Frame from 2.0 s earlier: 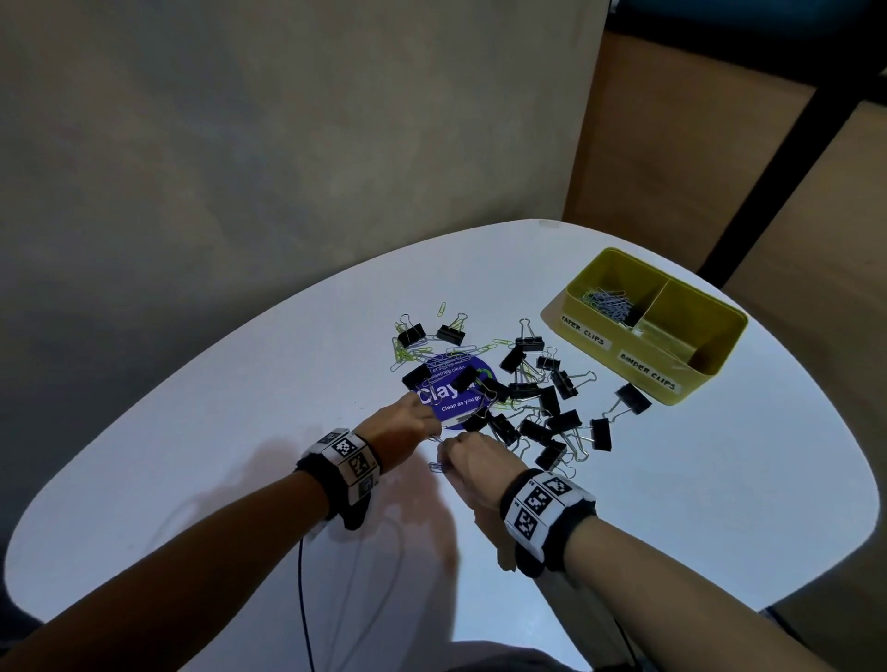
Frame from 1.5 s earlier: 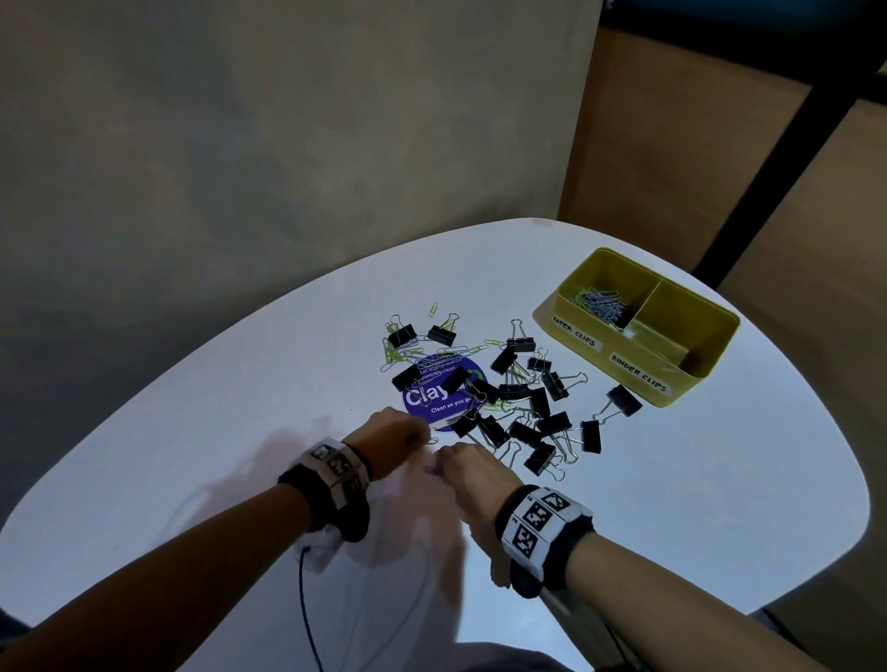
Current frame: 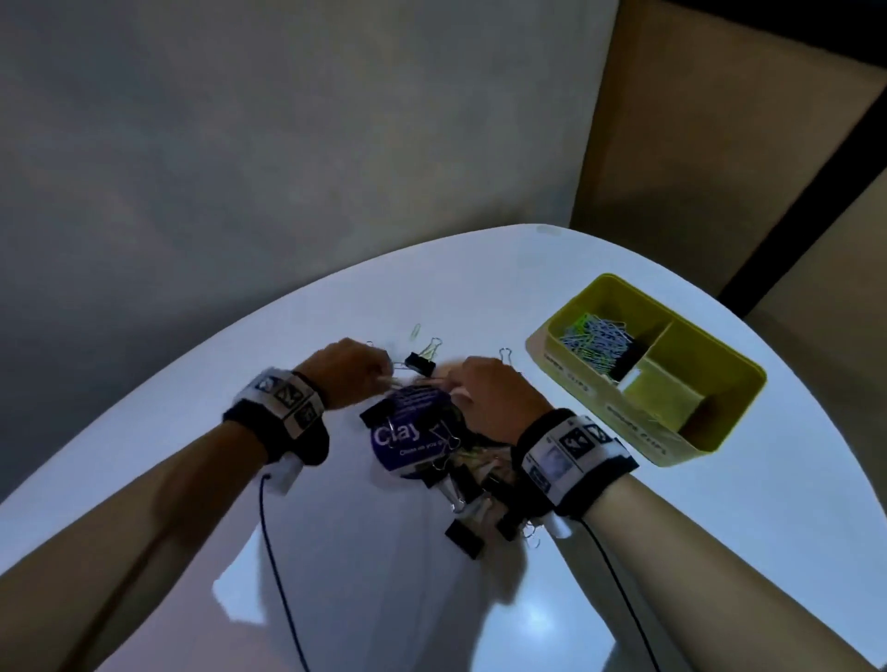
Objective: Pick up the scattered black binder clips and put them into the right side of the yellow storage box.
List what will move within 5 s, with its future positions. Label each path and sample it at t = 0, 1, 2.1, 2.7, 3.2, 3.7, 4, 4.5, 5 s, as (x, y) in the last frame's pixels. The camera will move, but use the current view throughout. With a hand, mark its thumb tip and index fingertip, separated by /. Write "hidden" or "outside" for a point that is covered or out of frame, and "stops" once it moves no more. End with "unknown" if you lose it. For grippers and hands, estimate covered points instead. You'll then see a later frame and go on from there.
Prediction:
bunch of paper clips: hidden hidden (376, 377) (394, 371) (378, 354) (532, 273) (618, 308) hidden hidden
bunch of paper clips: hidden hidden hidden (410, 369) (416, 354) (600, 258) (629, 296) hidden hidden
left hand: (386, 381)/(387, 380) (365, 380)/(370, 377) (373, 394)/(387, 340) (383, 378)/(391, 360) (370, 355)/(376, 343) (531, 274)/(534, 252) (624, 315)/(626, 301) (504, 324)/(513, 319) (452, 401)/(457, 395)
right hand: (463, 390)/(449, 390) (412, 363)/(415, 347) (394, 418)/(413, 369) (422, 372)/(424, 372) (421, 351)/(422, 356) (586, 270)/(590, 258) (627, 307)/(622, 304) (546, 320)/(534, 317) (524, 402)/(498, 376)

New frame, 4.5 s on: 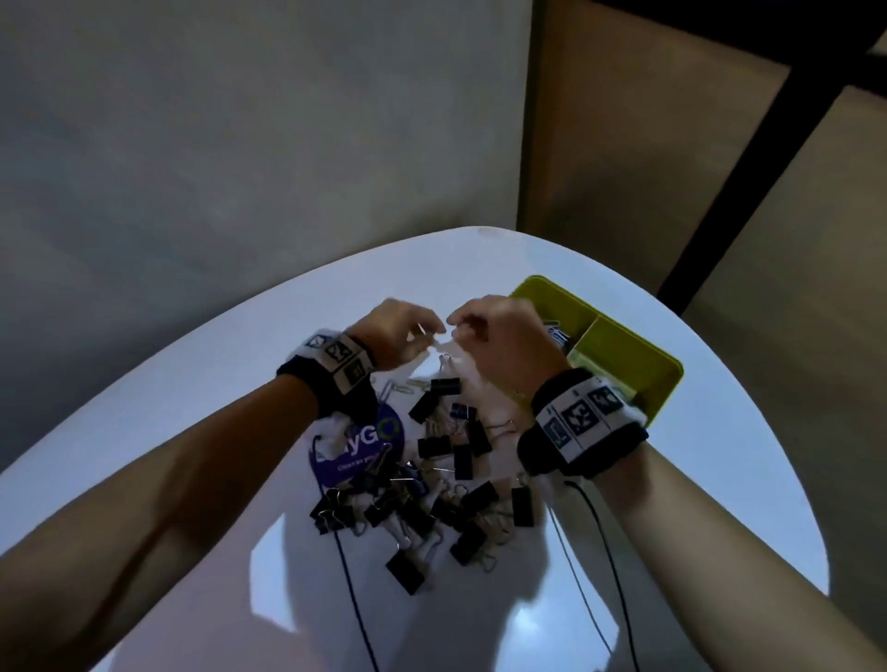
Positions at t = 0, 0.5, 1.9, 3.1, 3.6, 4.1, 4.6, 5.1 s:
left hand: (432, 333)/(443, 326) (390, 411)/(396, 405) (390, 454)/(386, 448) (327, 528)/(352, 494) (305, 498)/(327, 464) (359, 469)/(364, 460) (412, 464)/(439, 451) (412, 432)/(437, 399)
right hand: (463, 328)/(453, 326) (459, 409)/(434, 384) (493, 420)/(482, 396) (444, 497)/(451, 452) (385, 483)/(372, 462) (441, 447)/(443, 449) (535, 440)/(521, 423) (496, 462)/(466, 451)

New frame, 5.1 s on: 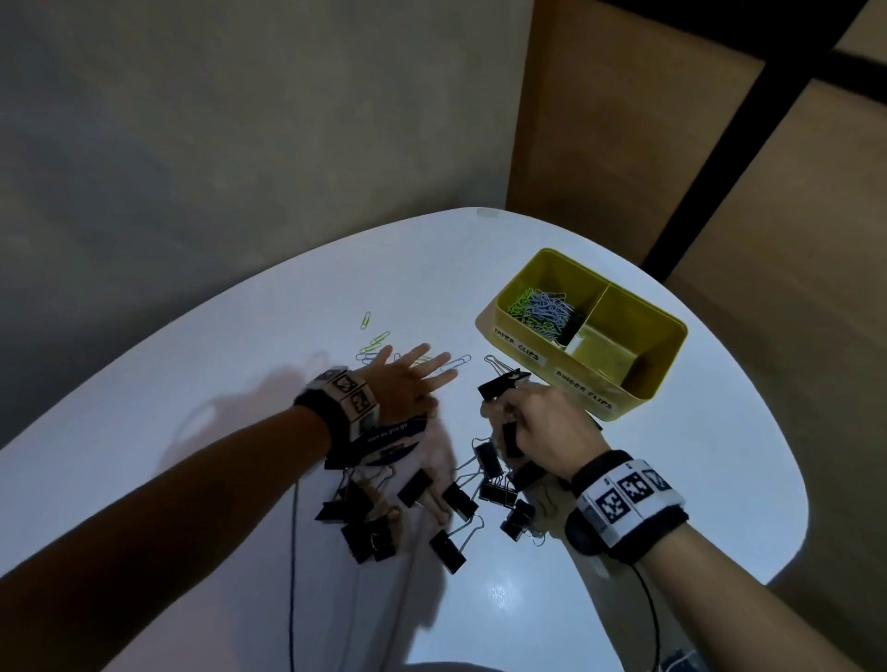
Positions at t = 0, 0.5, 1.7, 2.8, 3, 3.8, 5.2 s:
small bunch of paper clips: hidden hidden (367, 382) (376, 367) (404, 317) hidden hidden
small bunch of paper clips: hidden hidden (405, 391) (434, 338) (488, 286) hidden hidden
left hand: (434, 403)/(455, 371) (394, 377)/(400, 350) (371, 406)/(363, 353) (367, 377)/(371, 374) (399, 334)/(399, 327) (488, 277)/(493, 278) (373, 407)/(376, 413)
right hand: (529, 420)/(497, 413) (443, 402)/(446, 376) (412, 416)/(414, 371) (424, 346)/(424, 340) (467, 297)/(470, 286) (552, 277)/(533, 272) (423, 399)/(423, 389)

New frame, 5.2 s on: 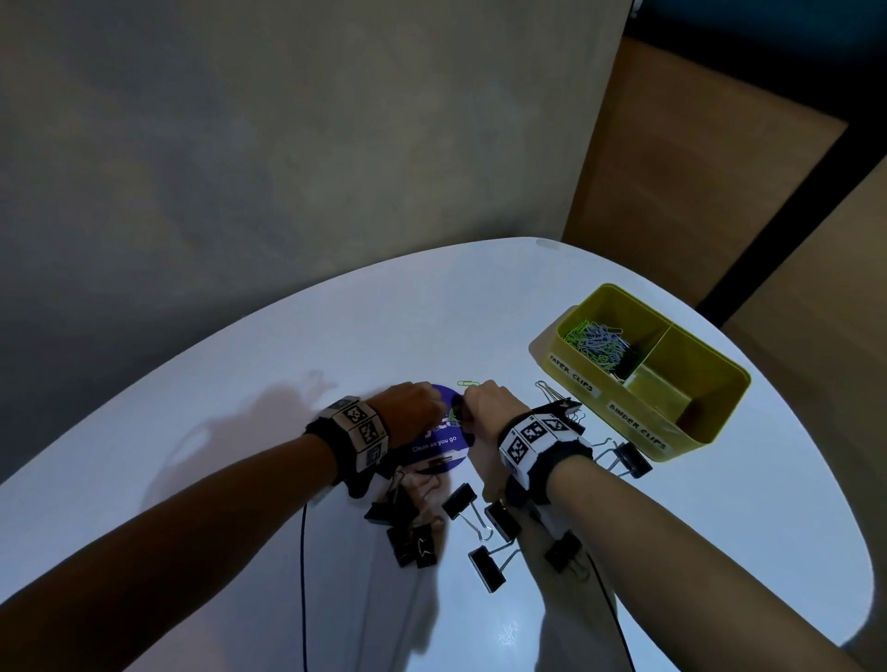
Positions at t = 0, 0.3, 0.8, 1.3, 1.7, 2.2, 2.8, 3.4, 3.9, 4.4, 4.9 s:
few paper clips: hidden hidden (462, 384) (472, 392) (492, 380) (540, 365) (589, 338) (609, 334) hidden hidden hidden
bunch of black binder clips: hidden hidden hidden hidden hidden hidden hidden hidden hidden (570, 522) (567, 488)
left hand: (425, 417)/(427, 423) (428, 415)/(439, 411) (438, 413)/(437, 411) (457, 409)/(460, 409) (446, 390)/(445, 395) (440, 380)/(446, 391) (451, 398)/(460, 401) (613, 308)/(612, 304) (597, 330)/(608, 321) (519, 559)/(552, 511) (524, 499)/(540, 441)
right hand: (473, 415)/(474, 406) (475, 421)/(470, 417) (472, 383)/(473, 387) (489, 395)/(481, 405) (516, 380)/(518, 377) (555, 368)/(557, 378) (590, 346)/(595, 363) (609, 334)/(619, 336) (612, 353)/(601, 350) (551, 547)/(564, 483) (549, 504)/(556, 466)

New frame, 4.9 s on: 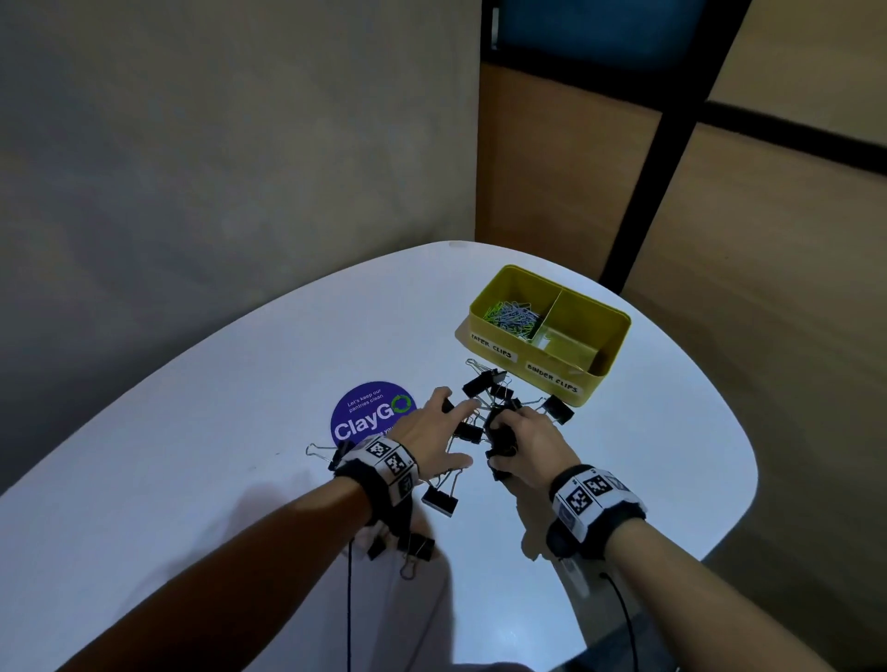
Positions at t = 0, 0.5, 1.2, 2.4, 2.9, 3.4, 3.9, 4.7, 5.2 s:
bunch of black binder clips: (500, 439) (501, 428) (495, 399) (591, 337) stops
black binder clip: (468, 432) (456, 422) (443, 393) hidden hidden hidden hidden hidden hidden
black binder clips: hidden hidden hidden hidden hidden (471, 373) (460, 379) (465, 408) (482, 394)
black binder clips: hidden hidden hidden hidden hidden (498, 404) (494, 404) (496, 388) (511, 376)
left hand: (468, 459)/(474, 407) (453, 434)/(444, 418) (462, 414)/(454, 404) (532, 342)/(532, 346) (512, 421)/(503, 362) (472, 398)/(464, 361) (459, 388)/(455, 367) (450, 406)/(463, 384) (490, 405)/(486, 396)
right hand: (490, 460)/(492, 427) (497, 451)/(498, 433) (486, 412)/(495, 387) (551, 357)/(541, 352) (512, 423)/(517, 386) (487, 415)/(509, 391) (493, 412)/(491, 391) (498, 417)/(495, 406) (523, 359)/(509, 370)

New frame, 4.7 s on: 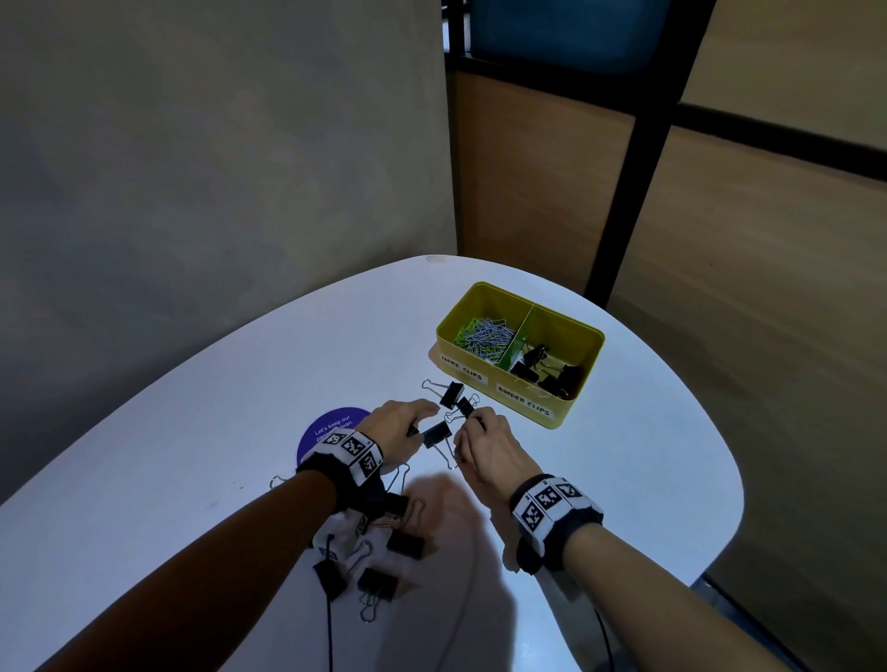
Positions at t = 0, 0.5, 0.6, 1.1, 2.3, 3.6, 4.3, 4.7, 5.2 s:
black binder clips: (434, 434) (447, 422) (460, 387) hidden hidden hidden hidden hidden hidden
black binder clips: (464, 413) (472, 405) (500, 364) hidden hidden hidden hidden hidden hidden
black binder clips: hidden hidden hidden hidden (311, 475) (350, 453) (548, 336) hidden hidden
black binder clips: hidden hidden hidden hidden (360, 511) (435, 438) (562, 335) hidden hidden
left hand: (418, 433)/(432, 408) (455, 433)/(453, 422) (471, 402)/(471, 388) (563, 337)/(562, 323) (329, 488)/(318, 468) (346, 459)/(359, 445) (548, 351)/(563, 312) (491, 341)/(503, 329) (383, 489)/(385, 458)
right hand: (466, 444)/(465, 431) (482, 387)/(471, 398) (516, 347)/(496, 358) (570, 320)/(560, 306) (351, 528)/(345, 487) (418, 448)/(417, 435) (573, 318)/(551, 329) (503, 329)/(500, 319) (446, 429)/(432, 387)

